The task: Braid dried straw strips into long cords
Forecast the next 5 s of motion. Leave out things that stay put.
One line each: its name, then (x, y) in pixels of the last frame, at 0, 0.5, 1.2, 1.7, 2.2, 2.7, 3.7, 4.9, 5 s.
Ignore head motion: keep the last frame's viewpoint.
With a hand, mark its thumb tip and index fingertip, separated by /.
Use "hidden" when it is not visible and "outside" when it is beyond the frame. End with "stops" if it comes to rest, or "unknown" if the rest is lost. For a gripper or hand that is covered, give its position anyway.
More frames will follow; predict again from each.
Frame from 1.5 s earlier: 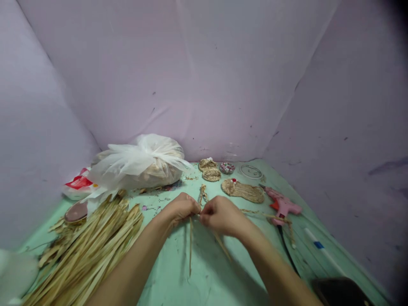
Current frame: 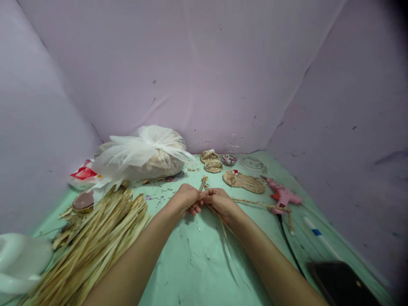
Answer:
dried straw strip: hidden hidden hidden hidden hidden (136, 234) (187, 234) (194, 239) (191, 244)
left hand: (203, 198)/(203, 203) (203, 205)/(199, 205) (199, 203)/(198, 203) (181, 198)/(182, 201) unknown
right hand: (202, 202)/(201, 202) (211, 205)/(207, 205) (203, 199)/(200, 203) (201, 203)/(202, 205) (200, 203)/(204, 205) (201, 203)/(204, 206) (202, 204)/(200, 205) stops

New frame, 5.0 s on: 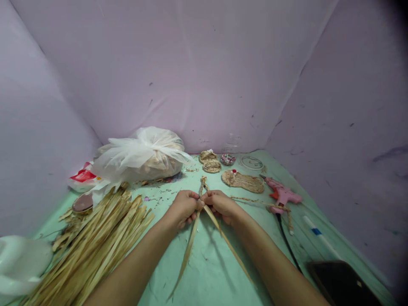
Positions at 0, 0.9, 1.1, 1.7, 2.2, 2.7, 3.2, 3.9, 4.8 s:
dried straw strip: (189, 245) (183, 245) (185, 244) (202, 244) (198, 238) (200, 243) (209, 239) (202, 248) (194, 246)
left hand: (203, 205)/(201, 200) (199, 206)/(199, 207) (201, 205)/(199, 207) (202, 206)/(201, 208) stops

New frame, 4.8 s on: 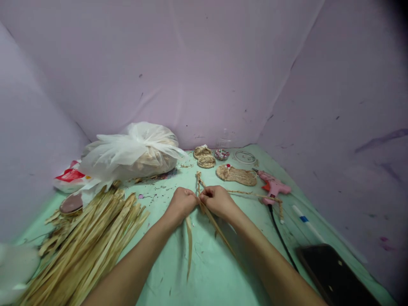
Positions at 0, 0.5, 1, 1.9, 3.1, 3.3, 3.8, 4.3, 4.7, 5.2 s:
dried straw strip: (190, 241) (185, 232) (167, 234) hidden hidden hidden hidden hidden hidden hidden
left hand: (197, 202)/(197, 204) (194, 203)/(189, 201) (195, 200)/(195, 201) unknown
right hand: (202, 199)/(201, 202) (198, 211)/(196, 210) (201, 196)/(198, 197) (199, 201)/(198, 199) (196, 224)/(193, 221) (196, 215)/(196, 218) (196, 203)/(195, 207) (196, 204)/(196, 204) (196, 203)/(198, 207) (200, 207)/(198, 209)

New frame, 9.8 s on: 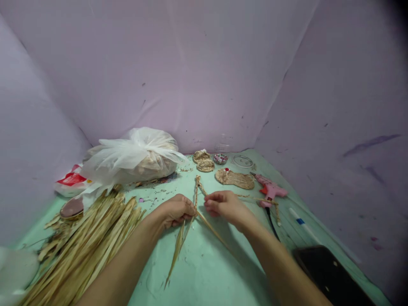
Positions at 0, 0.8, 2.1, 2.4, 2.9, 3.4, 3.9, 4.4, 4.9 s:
left hand: (197, 215)/(191, 216) (195, 217)/(196, 218) (200, 215)/(199, 220) (195, 219)/(196, 218) (197, 221)/(195, 218) (198, 219)/(193, 218) (192, 220)/(194, 223) (188, 216)/(189, 222) unknown
right hand: (205, 205)/(203, 205) (200, 214)/(197, 219) (198, 215)/(197, 217) (205, 215)/(201, 217) (199, 227)/(196, 223) (201, 213)/(196, 212) (200, 215)/(198, 218) stops

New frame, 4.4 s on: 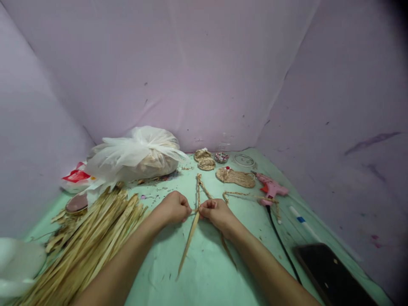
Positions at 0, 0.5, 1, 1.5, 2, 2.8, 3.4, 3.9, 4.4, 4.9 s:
dried straw strip: hidden hidden (130, 234) (144, 217) (172, 248) (226, 253) (227, 252) (226, 251) (224, 250) (222, 249)
thin dried straw strip: hidden hidden (136, 230) (168, 202) stops
right hand: (199, 212)/(198, 215) (197, 211)/(200, 217) (197, 211)/(199, 216) (198, 212)/(200, 217) (198, 211)/(199, 215) (201, 214)/(199, 213) (200, 211)/(199, 212) (204, 214)/(202, 218) (200, 222)/(197, 226) (196, 211)/(196, 213)

